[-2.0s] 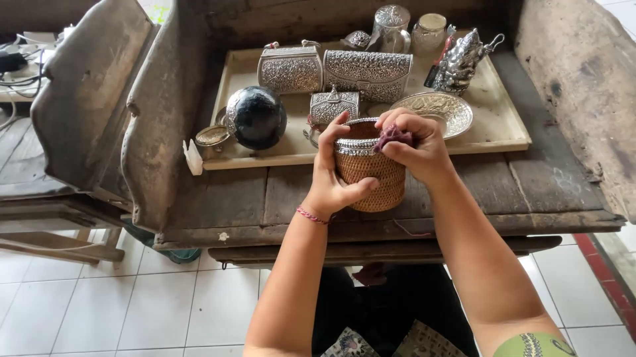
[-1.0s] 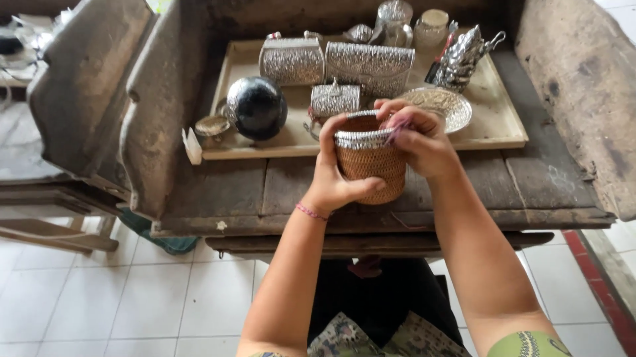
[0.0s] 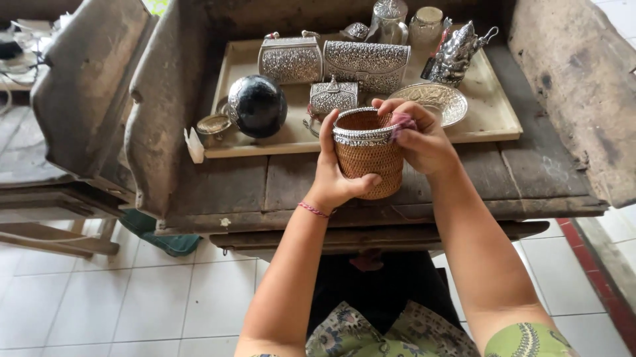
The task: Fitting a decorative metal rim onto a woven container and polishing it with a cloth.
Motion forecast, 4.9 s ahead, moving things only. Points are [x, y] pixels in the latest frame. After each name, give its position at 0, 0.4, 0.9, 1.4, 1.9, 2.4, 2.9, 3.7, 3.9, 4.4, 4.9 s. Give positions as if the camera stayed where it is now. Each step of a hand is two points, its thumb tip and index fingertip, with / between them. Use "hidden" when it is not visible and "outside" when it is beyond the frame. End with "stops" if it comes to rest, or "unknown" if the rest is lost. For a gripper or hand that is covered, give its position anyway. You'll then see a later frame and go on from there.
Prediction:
small purple polishing cloth: [402, 124] [404, 127] [408, 125] [410, 124] [405, 126] [405, 127] [406, 124] [411, 125] [410, 122] [407, 126] [417, 128]
left hand: [381, 181]/[335, 110] [380, 183]/[334, 110] [377, 180]/[334, 108] [384, 188]/[334, 111] [375, 182]/[331, 112] [374, 187]/[330, 114] [374, 184]/[330, 112] [377, 189]/[331, 115] [372, 187]/[327, 115] [360, 171]/[332, 115] [375, 183]/[338, 116]
right hand: [396, 138]/[393, 128] [395, 139]/[394, 126] [402, 131]/[395, 122] [399, 135]/[407, 122] [395, 136]/[398, 123] [399, 133]/[398, 128] [404, 129]/[399, 126] [403, 134]/[399, 127] [405, 130]/[396, 124] [401, 136]/[394, 126] [408, 139]/[402, 127]

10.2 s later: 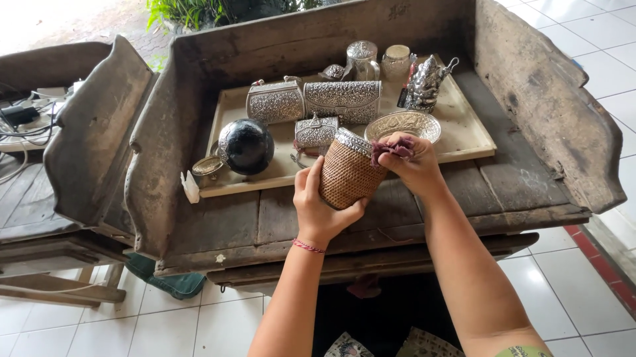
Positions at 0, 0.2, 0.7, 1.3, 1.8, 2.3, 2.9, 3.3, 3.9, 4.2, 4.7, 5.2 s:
woven container with silver rim: [352, 171] [346, 167] [355, 172] [347, 180] [338, 186] [340, 186] [336, 187] [336, 185] [335, 187] [335, 194] [341, 201] [342, 200]
small purple polishing cloth: [393, 150] [398, 149] [391, 156] [378, 162] [365, 170] [371, 166] [370, 171] [371, 169] [365, 175] [374, 181] [373, 197] [376, 191]
left hand: [360, 201]/[320, 158] [353, 196]/[312, 157] [372, 205]/[326, 151] [351, 157]/[348, 159] [329, 164]/[322, 184] [331, 165]/[322, 187] [328, 168]/[322, 188] [328, 169]/[321, 189] [330, 173]/[324, 191] [330, 182]/[323, 200] [336, 192]/[329, 211] [335, 189]/[328, 207]
right hand: [378, 157]/[388, 152] [378, 160]/[381, 153] [372, 168]/[382, 157] [360, 172]/[356, 162] [351, 184]/[348, 173] [360, 184]/[355, 172] [357, 189]/[351, 176] [361, 186]/[356, 173] [349, 195]/[351, 180] [359, 198]/[359, 183] [358, 217]/[357, 202] [365, 204]/[363, 194]

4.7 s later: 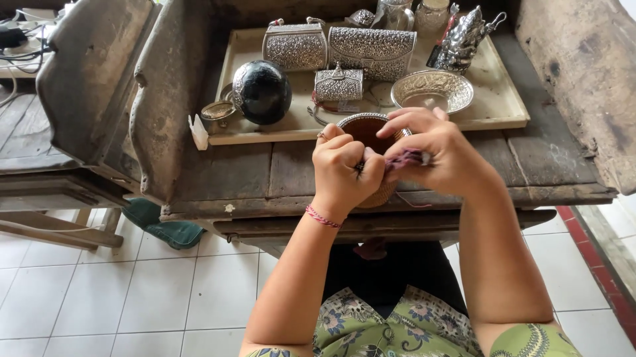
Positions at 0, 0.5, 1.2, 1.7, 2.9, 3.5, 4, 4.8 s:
left hand: [366, 150]/[356, 170] [366, 146]/[355, 165] [362, 149]/[349, 169] [371, 147]/[371, 162] [362, 144]/[347, 173] [371, 140]/[357, 168] stops
right hand: [386, 179]/[387, 163] [395, 166]/[394, 155] [379, 181]/[383, 165] [395, 176]/[396, 163] [402, 161]/[411, 151] [379, 162]/[387, 159] [390, 158]/[397, 149] [386, 162]/[386, 152]

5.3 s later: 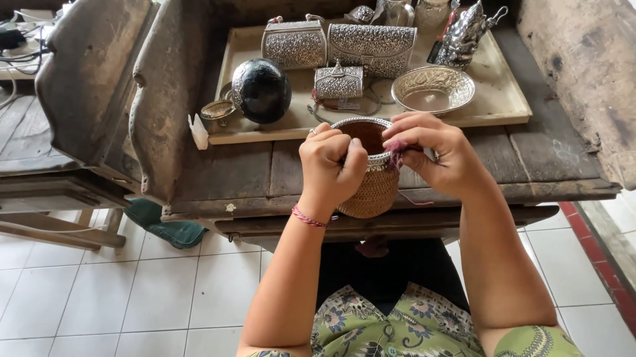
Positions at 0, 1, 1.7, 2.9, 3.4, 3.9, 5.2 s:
small purple polishing cloth: [399, 152] [397, 157] [389, 157] [390, 157] [397, 163] [393, 160] [379, 151]
left hand: [356, 139]/[342, 170] [378, 164]/[366, 165] [382, 174]/[356, 169] [381, 168]/[356, 167] [390, 170]/[361, 170] [386, 164]/[363, 168] [362, 166]/[347, 168]
right hand: [396, 158]/[390, 149] [389, 164]/[388, 153] [386, 166]/[382, 152] [389, 163]/[384, 154] [388, 174]/[381, 162] [376, 172]/[374, 162] [382, 161]/[379, 156]

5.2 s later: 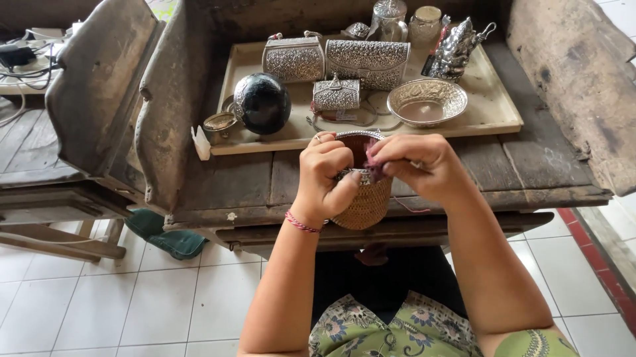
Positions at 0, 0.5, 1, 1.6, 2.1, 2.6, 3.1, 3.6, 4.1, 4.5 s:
woven container with silver rim: [359, 179] [359, 179] [365, 179] [373, 178] [372, 177] [376, 179] stops
small purple polishing cloth: [376, 159] [373, 173] [386, 166] [395, 166] [392, 165] [400, 168] [390, 166] [390, 167] [393, 163] [401, 169]
left hand: [359, 173]/[345, 176] [365, 173]/[349, 176] [348, 163]/[346, 168] [371, 160]/[356, 177] [375, 164]/[353, 178] [394, 177]/[362, 182] [380, 173]/[356, 177] [381, 177]/[358, 177] [384, 183]/[362, 183] [381, 177]/[359, 180]
right hand: [379, 168]/[375, 163] [367, 185]/[363, 168] [384, 171]/[385, 161] [393, 167]/[393, 163] [394, 164]/[392, 158] [389, 183]/[387, 174] [385, 173]/[390, 165] [389, 171]/[394, 163] [393, 165]/[398, 168] [389, 178]/[388, 169]

